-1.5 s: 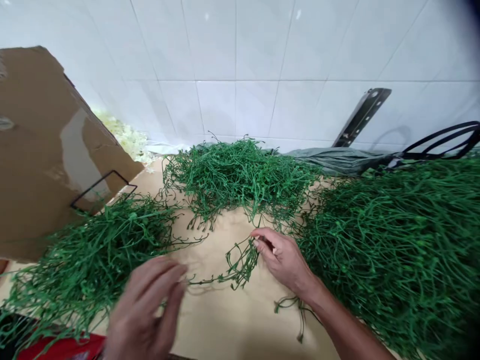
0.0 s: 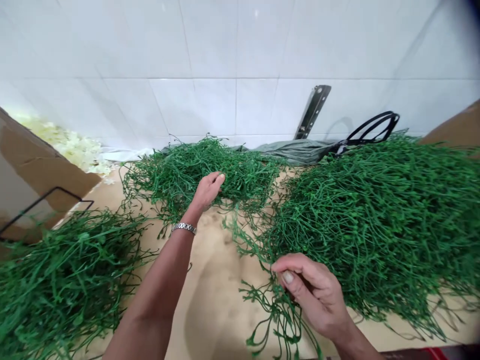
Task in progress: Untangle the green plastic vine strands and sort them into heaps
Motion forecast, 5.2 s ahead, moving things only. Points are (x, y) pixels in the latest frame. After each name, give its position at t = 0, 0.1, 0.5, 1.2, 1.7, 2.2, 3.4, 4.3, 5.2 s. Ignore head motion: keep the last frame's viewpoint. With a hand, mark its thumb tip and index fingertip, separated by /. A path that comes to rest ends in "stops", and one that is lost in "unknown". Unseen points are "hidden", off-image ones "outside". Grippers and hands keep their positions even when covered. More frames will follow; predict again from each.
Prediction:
tangled bunch of green plastic vine strands: (279, 305) (274, 291) (244, 285) (225, 289) (235, 292) (232, 299) (234, 301) (234, 310) (227, 320)
left hand: (224, 177)/(228, 181) (224, 181)/(228, 179) (244, 260)/(245, 266) (211, 254)/(216, 251) (241, 262)/(247, 266) (239, 260)/(242, 267) (255, 261)/(247, 274) (253, 256)/(256, 263) (249, 263)/(252, 274)
right hand: (281, 274)/(269, 271) (282, 272)/(271, 266) (247, 283)/(235, 286) (261, 254)/(254, 254) (253, 260)/(247, 255) (257, 269)/(257, 241) (255, 272)/(257, 235) (250, 267)/(255, 269) (255, 275)/(251, 263)

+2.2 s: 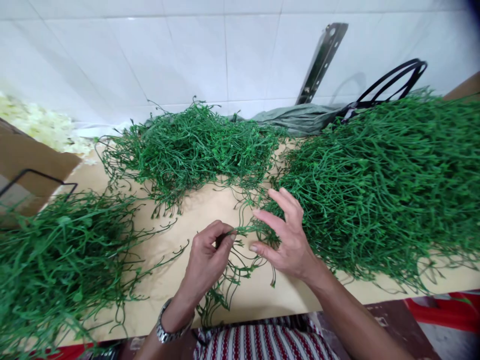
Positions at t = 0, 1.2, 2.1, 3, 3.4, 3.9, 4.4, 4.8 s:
tangled bunch of green plastic vine strands: (225, 275) (227, 280) (226, 288) (220, 297) (211, 301) (193, 298) (202, 274) (210, 279)
left hand: (234, 236)/(237, 242) (250, 236)/(241, 249) (248, 231)/(251, 238) (244, 238)/(247, 248) (235, 242)/(236, 255) (221, 252)/(224, 267) (239, 293)/(234, 316) (249, 240)/(253, 241)
right hand: (252, 244)/(252, 216) (250, 247)/(252, 210) (245, 242)/(251, 243) (250, 250)/(246, 238) (245, 240)/(238, 240) (241, 248)/(251, 256) (290, 300)/(323, 308) (269, 232)/(259, 230)

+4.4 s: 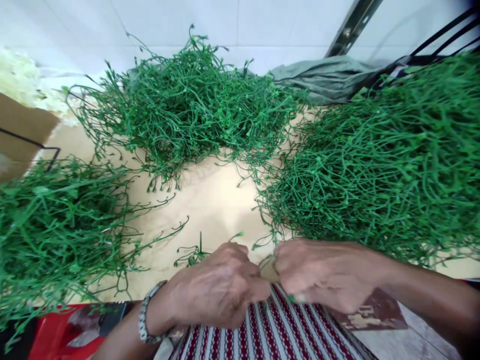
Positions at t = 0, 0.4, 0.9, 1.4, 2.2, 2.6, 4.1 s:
tangled bunch of green plastic vine strands: (201, 260) (210, 264) (210, 267) (206, 269) (216, 303) (207, 283) (208, 275)
green plastic vine strand: hidden (279, 222) (264, 237) (262, 246) (290, 286) (263, 234) (266, 201)
left hand: (242, 280)/(236, 303) (255, 224)/(260, 226) (251, 230)/(252, 235) (252, 236)/(257, 245) (253, 292)/(248, 305) (253, 219)/(248, 221) (233, 192)/(226, 193)
right hand: (303, 298)/(338, 307) (282, 219)/(269, 216) (261, 245)/(255, 231) (253, 248)/(251, 245) (292, 287)/(312, 293) (269, 222)/(264, 231) (257, 194)/(253, 193)

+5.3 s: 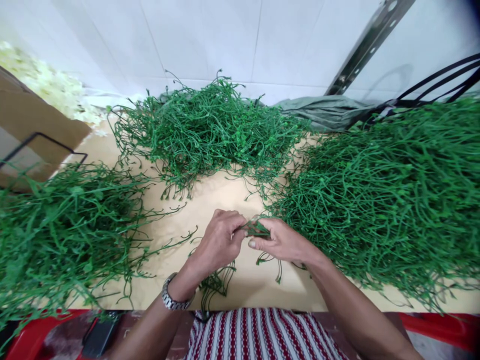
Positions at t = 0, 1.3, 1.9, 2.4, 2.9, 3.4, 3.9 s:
tangled bunch of green plastic vine strands: (217, 275) (222, 275) hidden hidden (234, 296) (229, 270) (232, 276)
green plastic vine strand: (257, 230) (270, 243) (282, 300) (288, 305) (282, 278) (270, 224) (259, 233)
left hand: (242, 229)/(245, 237) (257, 232)/(255, 242) (257, 293)/(254, 310) (259, 290)/(252, 306) (252, 289)/(238, 306) (264, 230)/(252, 242) (257, 219)/(253, 230)
right hand: (248, 240)/(248, 238) (266, 244)/(268, 251) (286, 298)/(306, 305) (291, 297)/(306, 307) (286, 280)/(295, 292) (263, 234)/(258, 226) (247, 243)/(251, 243)

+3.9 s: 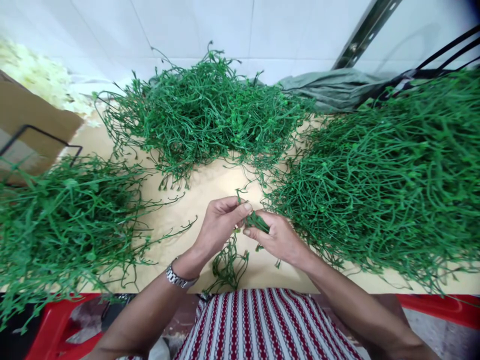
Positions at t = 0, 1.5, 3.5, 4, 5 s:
tangled bunch of green plastic vine strands: (228, 264) (244, 235) (239, 246) (243, 241) (243, 239)
green plastic vine strand: (257, 221) (446, 131) hidden hidden hidden
left hand: (254, 207)/(250, 218) (242, 180)/(242, 189) (241, 188)/(244, 201) (225, 195)/(227, 182) (235, 233)/(241, 230)
right hand: (245, 231)/(249, 232) (412, 131)/(423, 109) unknown

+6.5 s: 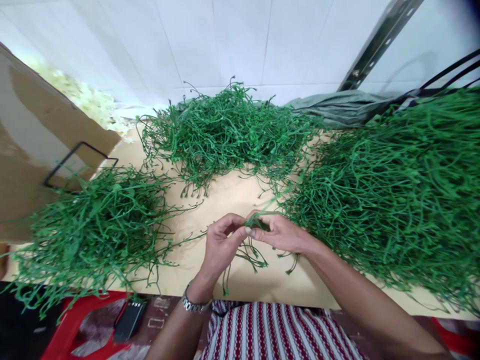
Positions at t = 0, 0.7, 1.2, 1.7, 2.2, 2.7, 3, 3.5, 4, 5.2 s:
tangled bunch of green plastic vine strands: (251, 240) (254, 242) (249, 230) (247, 228) (246, 239) (243, 249) (245, 235) (244, 246) (246, 238) (247, 228)
left hand: (251, 229)/(248, 229) (248, 228)/(249, 233) (244, 219)/(244, 222) (242, 218)/(240, 222) (247, 225)/(245, 229) (247, 231)/(241, 234) (244, 220)/(240, 223) (246, 231)/(242, 233) (251, 230)/(244, 232) (241, 198)/(237, 204)
right hand: (246, 230)/(246, 233) (256, 230)/(255, 235) (248, 225)/(245, 225) (246, 218)/(241, 215) (259, 209)/(254, 214) (264, 198)/(258, 199) (241, 225)/(248, 231) (254, 227)/(254, 232) (251, 231)/(264, 238) (255, 244)/(262, 258)

